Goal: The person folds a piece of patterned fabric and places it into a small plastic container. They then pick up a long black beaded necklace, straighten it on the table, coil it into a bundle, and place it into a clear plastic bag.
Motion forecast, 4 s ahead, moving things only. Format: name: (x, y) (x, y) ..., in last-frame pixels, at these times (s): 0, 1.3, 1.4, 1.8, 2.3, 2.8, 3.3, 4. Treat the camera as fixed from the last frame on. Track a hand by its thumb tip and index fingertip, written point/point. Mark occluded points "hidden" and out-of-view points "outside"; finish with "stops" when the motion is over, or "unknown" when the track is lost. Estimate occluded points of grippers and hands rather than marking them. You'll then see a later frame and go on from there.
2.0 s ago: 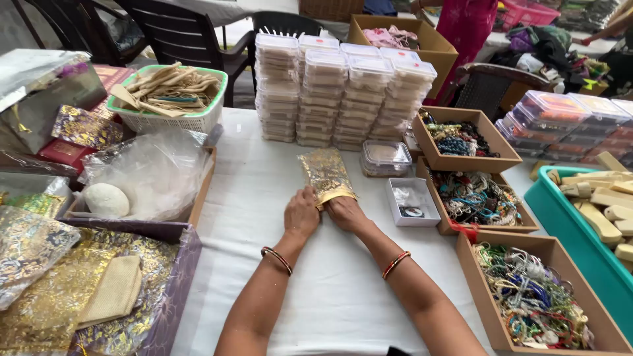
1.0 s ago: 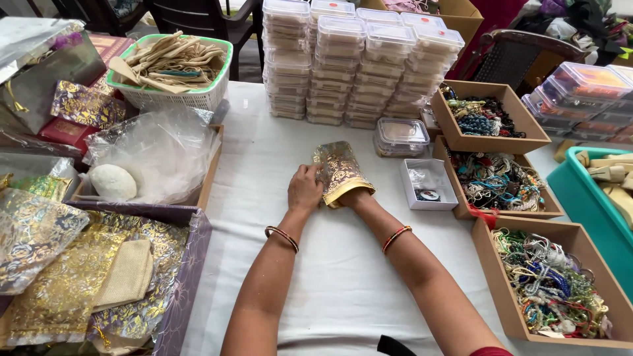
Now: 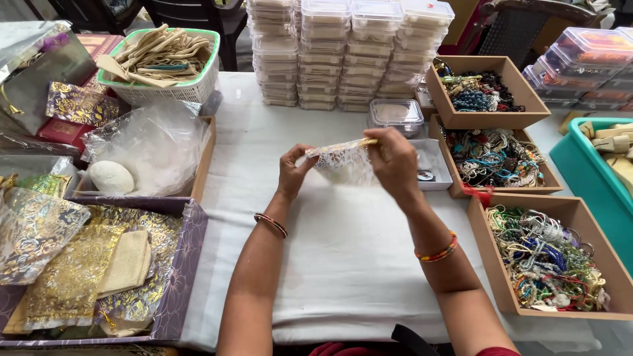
gold patterned fabric pouch: (344, 162) (353, 157) (353, 155) (363, 164) (336, 159) (332, 162) (328, 174) (328, 172)
left hand: (319, 158)/(316, 155) (308, 152)/(309, 149) (303, 148)/(305, 146) (342, 189)/(343, 156) (305, 154)/(307, 152) (303, 165)/(304, 157) (298, 165)/(301, 163) (300, 169)/(303, 171)
right hand: (370, 143)/(368, 131) (388, 130)/(385, 123) (390, 132)/(385, 122) (389, 138)/(385, 129) (376, 134)/(383, 115) (357, 161)/(357, 154) (359, 167)/(355, 165) (338, 184)/(328, 178)

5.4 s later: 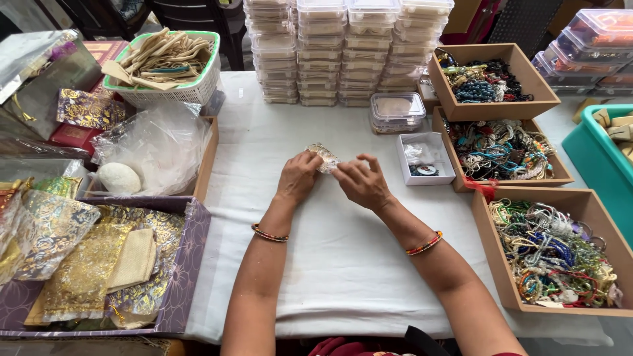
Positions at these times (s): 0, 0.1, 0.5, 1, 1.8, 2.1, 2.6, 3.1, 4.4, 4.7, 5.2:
gold patterned fabric pouch: (325, 160) (330, 163) (325, 140) (344, 146) (318, 185) (319, 182) (332, 171) (331, 173) (336, 166) (328, 156) (339, 156)
left hand: (317, 167)/(319, 160) (311, 164)/(315, 156) (321, 156)/(324, 153) (322, 168)/(323, 158) (317, 175)/(309, 158) (321, 175)/(312, 156) (330, 168)/(326, 157) (334, 165)/(326, 151) (331, 168)/(332, 160) (335, 167)/(335, 164) (332, 165)/(315, 137)
right hand: (339, 174)/(335, 169) (345, 169)/(345, 153) (342, 166)/(339, 154) (343, 168)/(343, 161) (328, 216)/(328, 213) (327, 206)/(323, 204) (341, 164)/(343, 155) (339, 162)/(341, 149) (339, 168)/(342, 163) (363, 152)/(334, 167) (351, 156)/(347, 152)

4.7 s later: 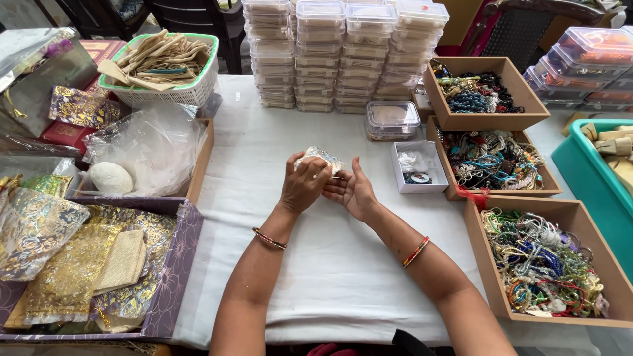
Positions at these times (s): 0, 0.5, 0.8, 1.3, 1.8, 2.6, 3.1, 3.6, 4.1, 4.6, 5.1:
gold patterned fabric pouch: (321, 161) (333, 161) (323, 161) (324, 167) (322, 163) (322, 169) (323, 172) (332, 172) (333, 167) (336, 166) (340, 169)
left hand: (328, 172)/(328, 169) (326, 170)/(309, 142) (316, 170)/(318, 156) (320, 162)/(318, 152) (321, 167)/(319, 160) (323, 164)/(313, 161) (316, 166)/(316, 160) (321, 166)/(325, 154) (316, 171)/(323, 150) (319, 169)/(325, 146) (323, 172)/(328, 147)
right hand: (357, 158)/(328, 172) (345, 162)/(341, 158) (332, 161)/(329, 159) (332, 166)/(330, 162) (332, 159)/(332, 151) (324, 179)/(333, 146) (329, 172)/(344, 152) (348, 155)/(344, 152) (334, 176)/(344, 146) (339, 175)/(351, 142) (346, 171)/(363, 141)

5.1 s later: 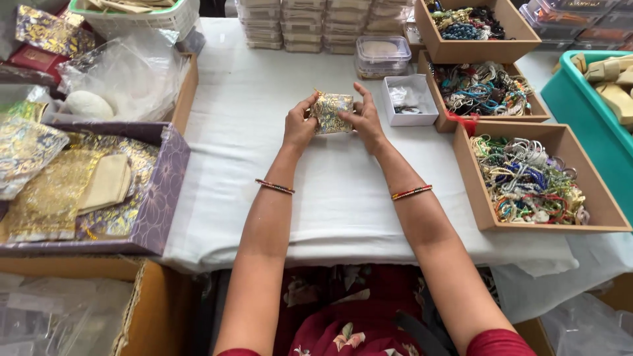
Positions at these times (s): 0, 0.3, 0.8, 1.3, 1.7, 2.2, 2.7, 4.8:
gold patterned fabric pouch: (332, 113) (331, 116) (332, 114) (327, 115) (324, 116) (332, 109) (327, 129) hidden
left hand: (314, 117)/(318, 88) (320, 119)/(316, 96) (319, 117)/(309, 97) (314, 112)/(319, 100) (312, 115)/(316, 99) (321, 106)/(322, 97) (322, 102)/(319, 89) outside
right hand: (339, 114)/(357, 82) (334, 120)/(352, 87) (349, 102)/(357, 93) (337, 115)/(334, 97) (324, 133)/(330, 98) (343, 106)/(342, 98) (332, 112)/(331, 111) unknown

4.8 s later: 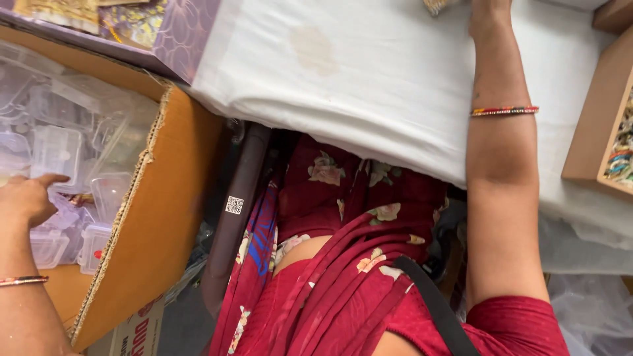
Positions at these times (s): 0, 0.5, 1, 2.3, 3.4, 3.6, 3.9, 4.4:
left hand: (54, 202)/(55, 180) (84, 207)/(67, 168) outside outside outside outside outside (397, 15)/outside

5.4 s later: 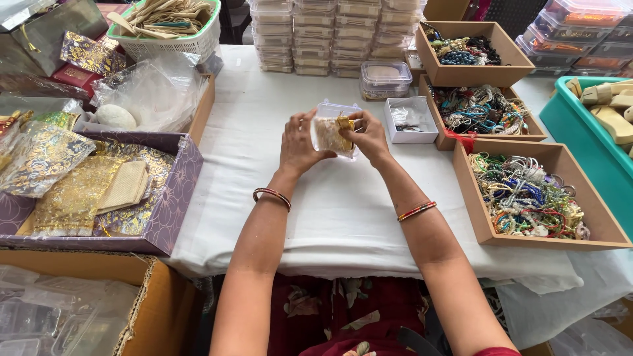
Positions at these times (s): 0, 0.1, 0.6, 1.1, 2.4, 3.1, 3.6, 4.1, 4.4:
gold patterned fabric pouch: (333, 134) (338, 129) (330, 122) (345, 125) (330, 150) stops
small clear plastic hinged container: (336, 136) (334, 142) (334, 142) (334, 142) (334, 142) (334, 142) (334, 142) (326, 142) (326, 146)
left hand: (336, 160)/(313, 113) (340, 157)/(324, 113) (328, 133)/(325, 126) (322, 128)/(325, 124) (321, 137)/(318, 138) (319, 144)/(320, 143) (322, 144)/(318, 145) (320, 148)/(309, 119) (325, 154)/(312, 120)
right hand: (339, 133)/(346, 121) (340, 126)/(350, 117) (344, 128)/(345, 117) (358, 122)/(363, 108) (338, 137)/(341, 134) (334, 146)/(341, 146) (336, 147)/(341, 148) (335, 147)/(353, 102) (349, 125)/(351, 125)

